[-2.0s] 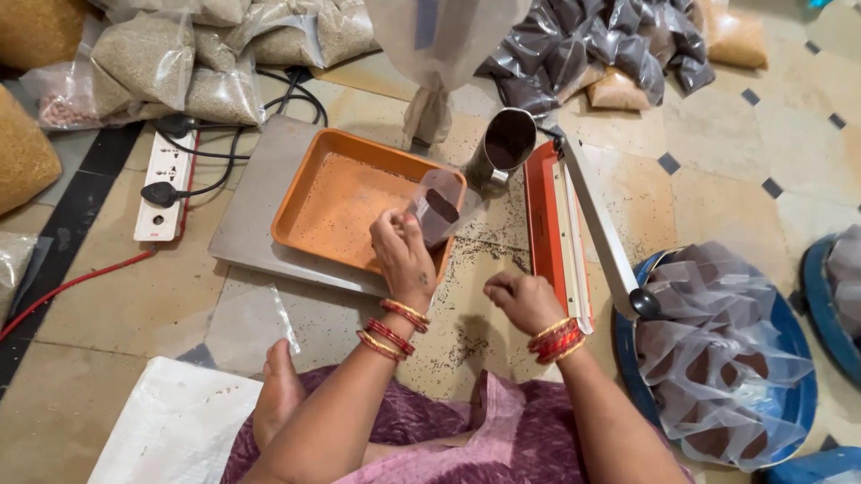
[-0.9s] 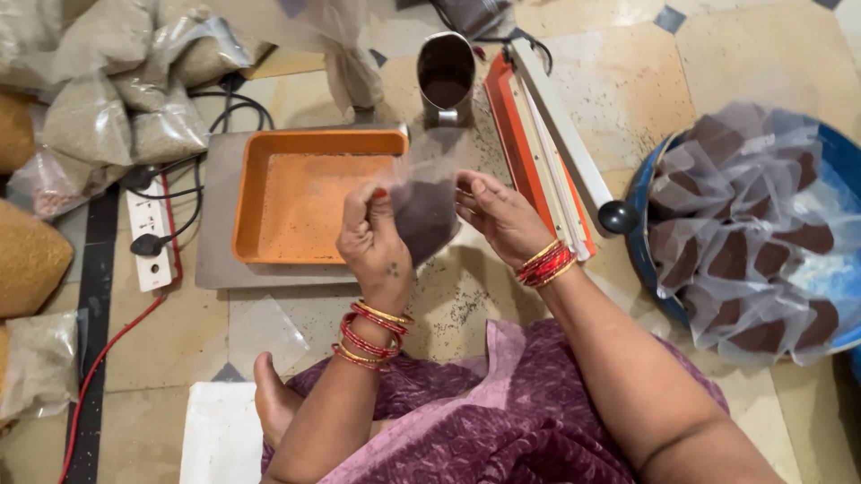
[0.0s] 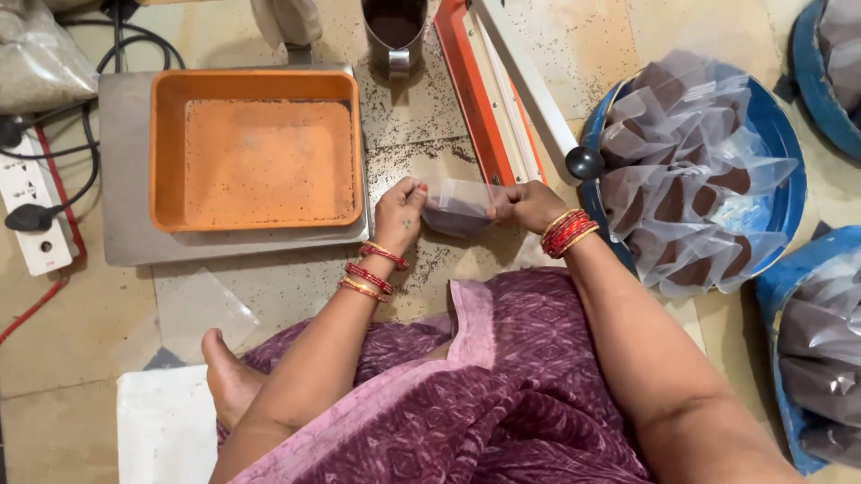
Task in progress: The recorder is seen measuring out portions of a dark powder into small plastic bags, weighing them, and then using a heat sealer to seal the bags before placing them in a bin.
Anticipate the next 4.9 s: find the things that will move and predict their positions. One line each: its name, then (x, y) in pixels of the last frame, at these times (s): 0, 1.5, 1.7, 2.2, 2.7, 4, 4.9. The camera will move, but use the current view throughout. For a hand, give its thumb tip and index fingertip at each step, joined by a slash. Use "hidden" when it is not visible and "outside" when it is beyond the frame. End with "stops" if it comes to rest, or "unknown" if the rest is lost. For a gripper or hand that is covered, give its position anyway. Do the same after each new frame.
small plastic bag of dark powder: (457, 210) (477, 150) (474, 152) (479, 148) (481, 147) (428, 221) hidden
heat sealer lever with black knob: (529, 78) (529, 78) (508, 77) (500, 75) (501, 83) (502, 57) (502, 57)
left hand: (423, 184)/(429, 195) (472, 149)/(453, 141) (475, 151)/(453, 143) (479, 143)/(455, 137) (474, 132)/(470, 139) (393, 184)/(403, 181) (390, 180)/(393, 175)
right hand: (489, 210)/(496, 215) (574, 109)/(575, 97) (534, 149)/(539, 119) (531, 135)/(543, 132) (539, 130)/(544, 136) (435, 218)/(448, 223) (669, 27)/(660, 26)

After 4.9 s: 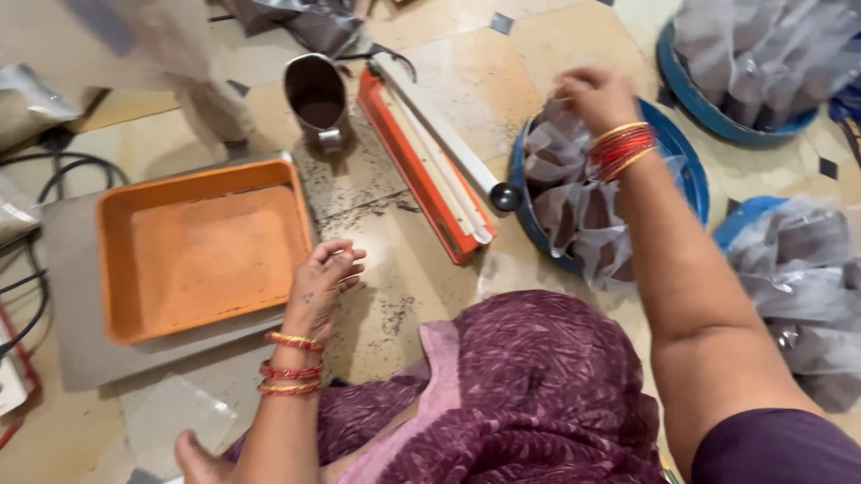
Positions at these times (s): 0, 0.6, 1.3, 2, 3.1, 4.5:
small plastic bag of dark powder: hidden hidden (584, 134) (268, 219) (276, 207) (288, 200)
left hand: (350, 251)/(352, 244) (354, 261)/(356, 252) (266, 228)/(270, 224) (169, 230)/(205, 218) (208, 211)/(251, 198) (194, 212)/(238, 221)
right hand: (565, 81)/(558, 81) (648, 148)/(630, 138) (638, 82)/(652, 87) (291, 261)/(291, 232) (247, 192)/(254, 205) (329, 47)/(323, 53)

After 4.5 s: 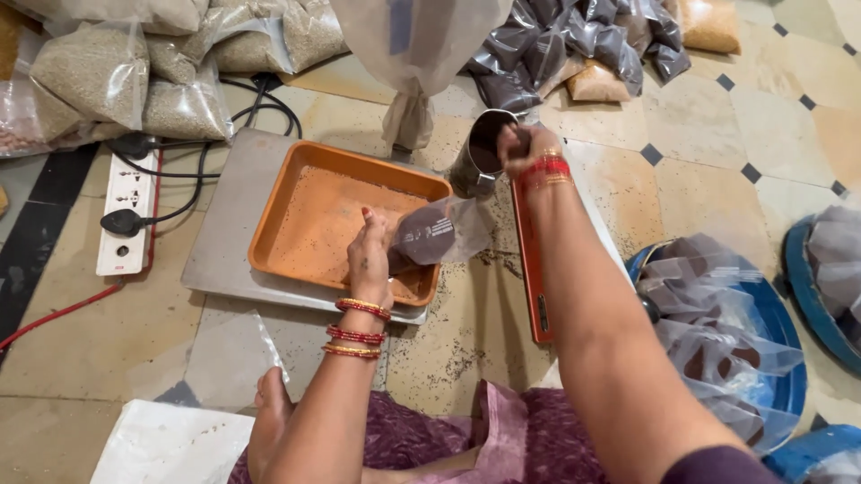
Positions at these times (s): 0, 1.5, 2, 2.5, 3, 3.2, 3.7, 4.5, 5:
small plastic bag of dark powder: (433, 234) (421, 240) (425, 244) (422, 241) (435, 238) (433, 240) (437, 237) (487, 272) (508, 318)
left hand: (364, 211)/(378, 231) (361, 217)/(395, 224) (361, 220)/(390, 223) (371, 221)/(391, 223) (433, 265)/(419, 237) (442, 272)/(421, 246) (441, 259)/(426, 246) (463, 257)/(471, 251) (484, 292)/(491, 291)
right hand: (518, 129)/(513, 132) (502, 233)/(500, 236) (533, 128)/(524, 133) (531, 248)/(523, 248) (506, 283)/(502, 272) (512, 277)/(505, 269) (512, 279)/(506, 273) (526, 277)/(514, 260) (547, 310)/(540, 311)

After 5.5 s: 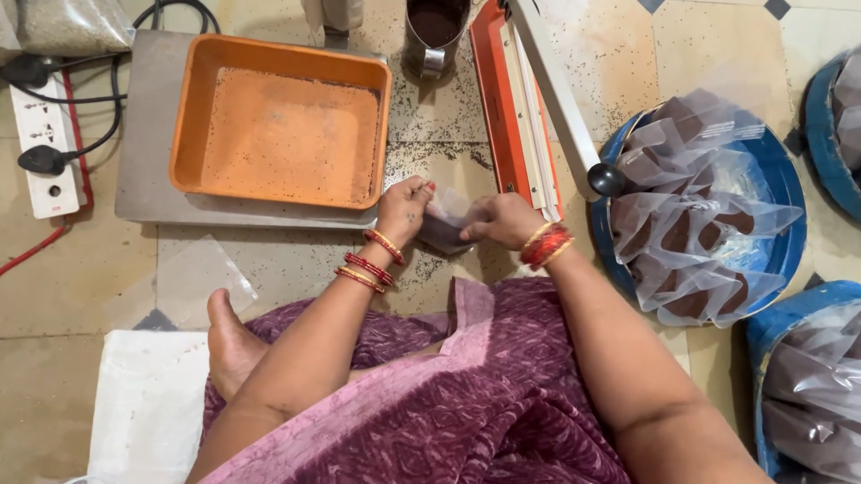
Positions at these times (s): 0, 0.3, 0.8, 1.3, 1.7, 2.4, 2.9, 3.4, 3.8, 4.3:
small plastic bag of dark powder: (448, 223) (466, 201) (491, 174) (485, 161) (479, 162) (488, 149) (490, 143) (464, 137) (456, 253) hidden
heat sealer lever with black knob: (556, 83) (556, 83) (556, 83) (541, 90) (519, 94) (523, 91) (538, 70) stops
left hand: (432, 187)/(435, 199) (436, 182)/(423, 172) (478, 173)/(476, 167) (480, 165)/(454, 152) (475, 163)/(460, 150) (480, 147)/(478, 142) (488, 149)/(478, 142) (456, 149)/(455, 131) (406, 193)/(402, 193) (393, 171)/(394, 162)
right hand: (464, 235)/(471, 223) (491, 191)/(494, 195) (533, 162)/(540, 174) (584, 133)/(572, 120) (531, 154)/(545, 142) (560, 138)/(557, 152) (610, 93)/(607, 91) (503, 155)/(533, 125) (464, 238)/(471, 243) outside

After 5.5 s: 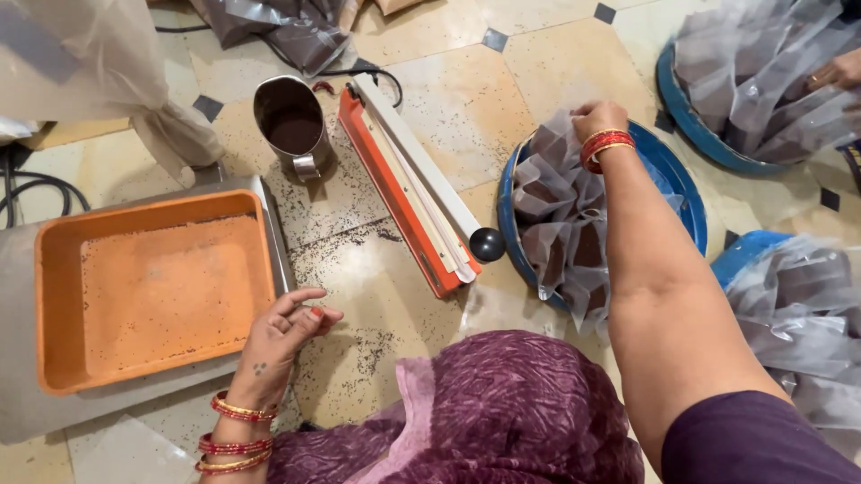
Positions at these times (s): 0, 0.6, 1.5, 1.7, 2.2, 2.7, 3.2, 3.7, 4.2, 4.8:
small plastic bag of dark powder: (565, 137) (568, 137) (507, 131) (312, 221) (214, 258) (216, 255) (217, 255) (216, 263) (208, 266) (206, 263)
left hand: (317, 312)/(324, 294) (323, 320)/(329, 300) (213, 279)/(217, 267) (158, 275)/(173, 266) (121, 290)/(162, 254) (128, 284)/(164, 254) (132, 281)/(174, 250) (125, 282)/(177, 251) (113, 291)/(173, 261) (134, 283)/(156, 262)
right hand: (578, 115)/(579, 111) (587, 121)/(590, 109) (547, 41)/(544, 41) (344, 140)/(345, 141) (252, 289)/(249, 255) (284, 322)/(284, 314) (227, 248)/(228, 229) (230, 200)/(228, 207) (312, 156)/(301, 157) (315, 151)/(312, 146)

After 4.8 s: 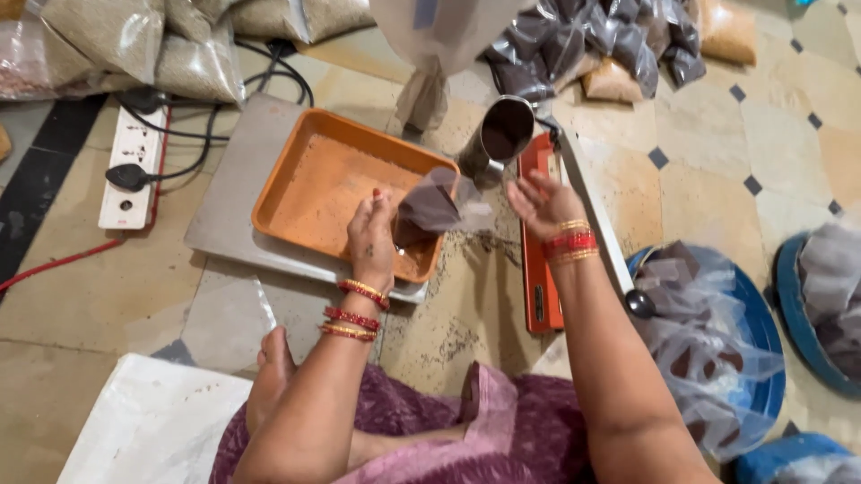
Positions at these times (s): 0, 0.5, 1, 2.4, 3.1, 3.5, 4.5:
small plastic bag of dark powder: (428, 211) (439, 207) (440, 213) (508, 315) (511, 314) (507, 329) (528, 290)
left hand: (382, 198)/(390, 191) (450, 233)/(431, 213) (461, 242)/(455, 216) (487, 310)/(471, 312) (490, 289)/(487, 302) (486, 293)/(483, 309) (521, 281)/(514, 278)
right hand: (539, 175)/(531, 170) (511, 294)/(507, 289) (510, 287)/(503, 287) (532, 300)/(528, 305) (539, 308)/(536, 317) (512, 330)/(519, 325) (563, 278)/(550, 285)

